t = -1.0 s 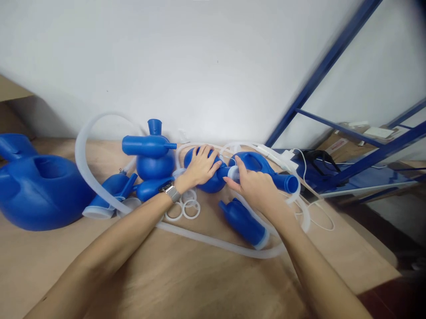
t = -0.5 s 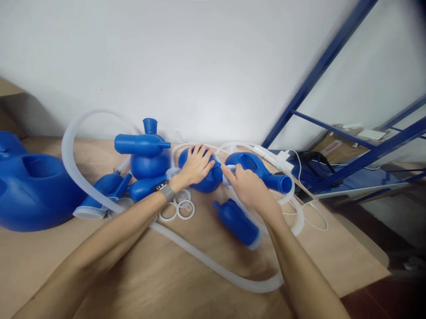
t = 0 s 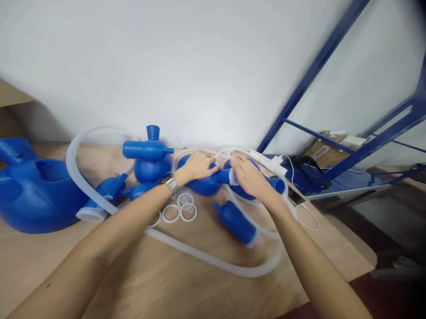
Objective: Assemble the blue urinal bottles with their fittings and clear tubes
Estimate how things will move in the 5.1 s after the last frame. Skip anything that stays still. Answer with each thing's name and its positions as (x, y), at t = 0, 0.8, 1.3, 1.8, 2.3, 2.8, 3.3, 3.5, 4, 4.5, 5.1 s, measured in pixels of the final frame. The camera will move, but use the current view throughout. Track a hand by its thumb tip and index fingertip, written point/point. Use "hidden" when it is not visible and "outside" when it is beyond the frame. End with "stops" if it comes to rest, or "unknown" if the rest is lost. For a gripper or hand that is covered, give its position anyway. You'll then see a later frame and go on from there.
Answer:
clear tube with screw cap: (183, 247) (181, 251) (183, 251) (183, 251) (183, 247) (183, 244) (184, 245) (183, 243) (184, 243) (188, 241) (187, 234)
left hand: (219, 167)/(212, 164) (215, 163)/(208, 165) (215, 162)/(207, 165) (214, 161)/(206, 165) (214, 163)/(206, 165) (213, 161)/(206, 164) (213, 161)/(206, 165) (212, 161)/(205, 165) (213, 162)/(205, 165) (212, 161)/(205, 165) (212, 161)/(213, 155)
right hand: (233, 162)/(226, 156) (221, 150)/(218, 158) (223, 149)/(221, 159) (233, 186)/(231, 189) (240, 156)/(222, 158) (234, 153)/(229, 156) (230, 150)/(226, 156) (226, 150)/(222, 151) (233, 174)/(235, 170) (223, 166)/(227, 165) (223, 173)/(223, 161)

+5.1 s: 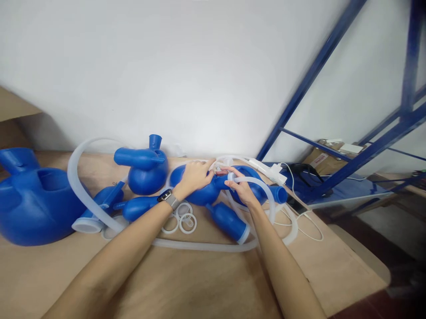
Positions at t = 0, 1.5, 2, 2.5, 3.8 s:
left hand: (211, 169)/(213, 164) (215, 179)/(220, 176) (215, 180)/(220, 177) (216, 178)/(220, 177) (190, 177)/(197, 162)
right hand: (223, 181)/(222, 169) (224, 181)/(220, 169) (224, 181)/(219, 166) (224, 180)/(219, 168) (224, 171)/(224, 171)

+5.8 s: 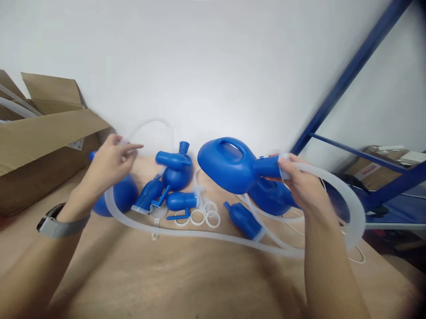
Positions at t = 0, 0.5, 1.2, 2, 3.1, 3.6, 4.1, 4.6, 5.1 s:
blue urinal bottle: (230, 166) (216, 167) (218, 171) (207, 193) hidden hidden (57, 113) (112, 161) (110, 166)
clear tube with screw cap: (213, 236) (218, 256) (224, 250) (225, 234) hidden hidden (141, 96) (149, 159) (150, 164)
blue funnel fitting with white rim: (148, 196) (148, 196) (137, 177) (160, 171) hidden hidden outside (39, 161) (52, 158)
blue urinal bottle: (116, 195) (116, 195) (116, 195) (116, 195) hidden (101, 192) (111, 207) (199, 274) (235, 270)
left hand: (134, 152)/(141, 147) (150, 208)/(145, 185) (138, 170)/(136, 161) (163, 180)/(157, 178) unknown
right hand: (276, 156)/(269, 157) (254, 166)/(252, 162) (262, 164)/(258, 163) (250, 191)/(247, 176) unknown

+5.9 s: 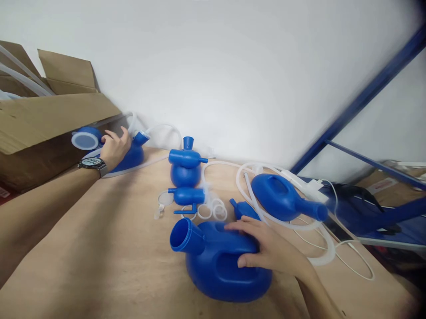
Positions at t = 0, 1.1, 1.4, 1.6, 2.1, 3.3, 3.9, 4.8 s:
blue urinal bottle: (128, 156) (111, 159) stops
clear tube with screw cap: (156, 159) (132, 163) stops
blue urinal bottle: (228, 262) (241, 256) (243, 256) (243, 256) (241, 251) (239, 249) (237, 252) (233, 253)
white plastic ring: (189, 212) (189, 212) (191, 213) (192, 215) (196, 218) (197, 227) (192, 226) (195, 210)
left hand: (128, 140)/(131, 133) (171, 208)/(175, 195) (185, 225)/(190, 220) (185, 223)/(188, 223) (190, 228)/(195, 218) (185, 225)/(215, 221) (200, 255)/(218, 213) (217, 235)/(232, 206)
right hand: (234, 265)/(224, 229) (243, 253)/(235, 230) (241, 252)/(235, 234) (241, 252)/(234, 234) (240, 248)/(233, 231) (237, 249)/(231, 226) (236, 251)/(230, 226) (228, 251)/(223, 232)

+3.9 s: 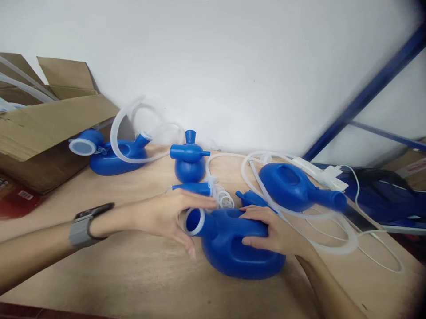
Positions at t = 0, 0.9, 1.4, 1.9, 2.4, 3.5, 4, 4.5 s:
blue urinal bottle: (243, 245) (239, 245) (242, 235) (242, 234) (241, 233) (251, 245) stops
white plastic ring: (194, 221) (198, 205) (199, 198) (200, 197) (199, 199) (206, 208) (206, 212) (206, 212)
clear round lid with tab: (171, 195) (171, 195) (170, 195) (169, 195) (159, 182) (155, 189) (154, 189) (149, 186)
left hand: (203, 249)/(221, 207) (218, 230)/(235, 199) (186, 201)/(186, 183) (174, 201)/(176, 184) (164, 190)/(166, 173) (160, 182)/(160, 183) (158, 181)/(157, 184) (155, 177)/(158, 177)
right hand: (243, 243)/(236, 218) (233, 244)/(228, 225) (237, 222)/(236, 214) (239, 221)/(236, 206) (238, 221)/(235, 209) (251, 236)/(244, 219) (236, 192)/(228, 188) (215, 166)/(213, 169)

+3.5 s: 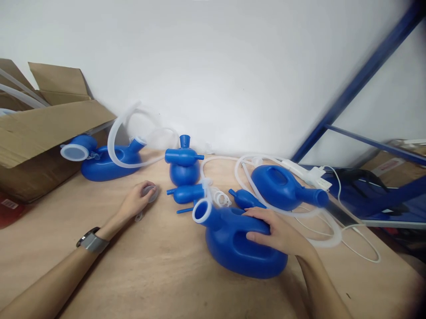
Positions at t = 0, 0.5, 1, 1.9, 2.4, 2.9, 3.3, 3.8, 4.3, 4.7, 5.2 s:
blue urinal bottle: (245, 244) (245, 244) (245, 244) (245, 244) (242, 242) (240, 241) (239, 242) (239, 243) (240, 244) (242, 254) (244, 250)
clear tube with strap cap: (238, 165) (238, 165) (240, 159) (242, 165) (238, 173) (237, 168) (236, 166) (235, 171) (237, 171) (243, 173) (239, 171)
left hand: (156, 186)/(155, 188) (154, 186)/(152, 188) (150, 181)/(154, 182) (203, 188)/(212, 158) (164, 212)/(175, 184) (194, 235)/(213, 206) (198, 236)/(214, 215) (204, 258)/(212, 203) (218, 260)/(218, 206) (235, 285)/(247, 208) (219, 293)/(247, 249)
right hand: (244, 234)/(238, 219) (230, 193)/(222, 190) (209, 170)/(208, 172) (271, 211)/(255, 185) (245, 233)/(251, 226) (245, 235)/(252, 227) (244, 235)/(252, 230) (246, 231)/(250, 228) (248, 230)/(250, 234) (246, 237)/(245, 235) (248, 234)/(248, 236)

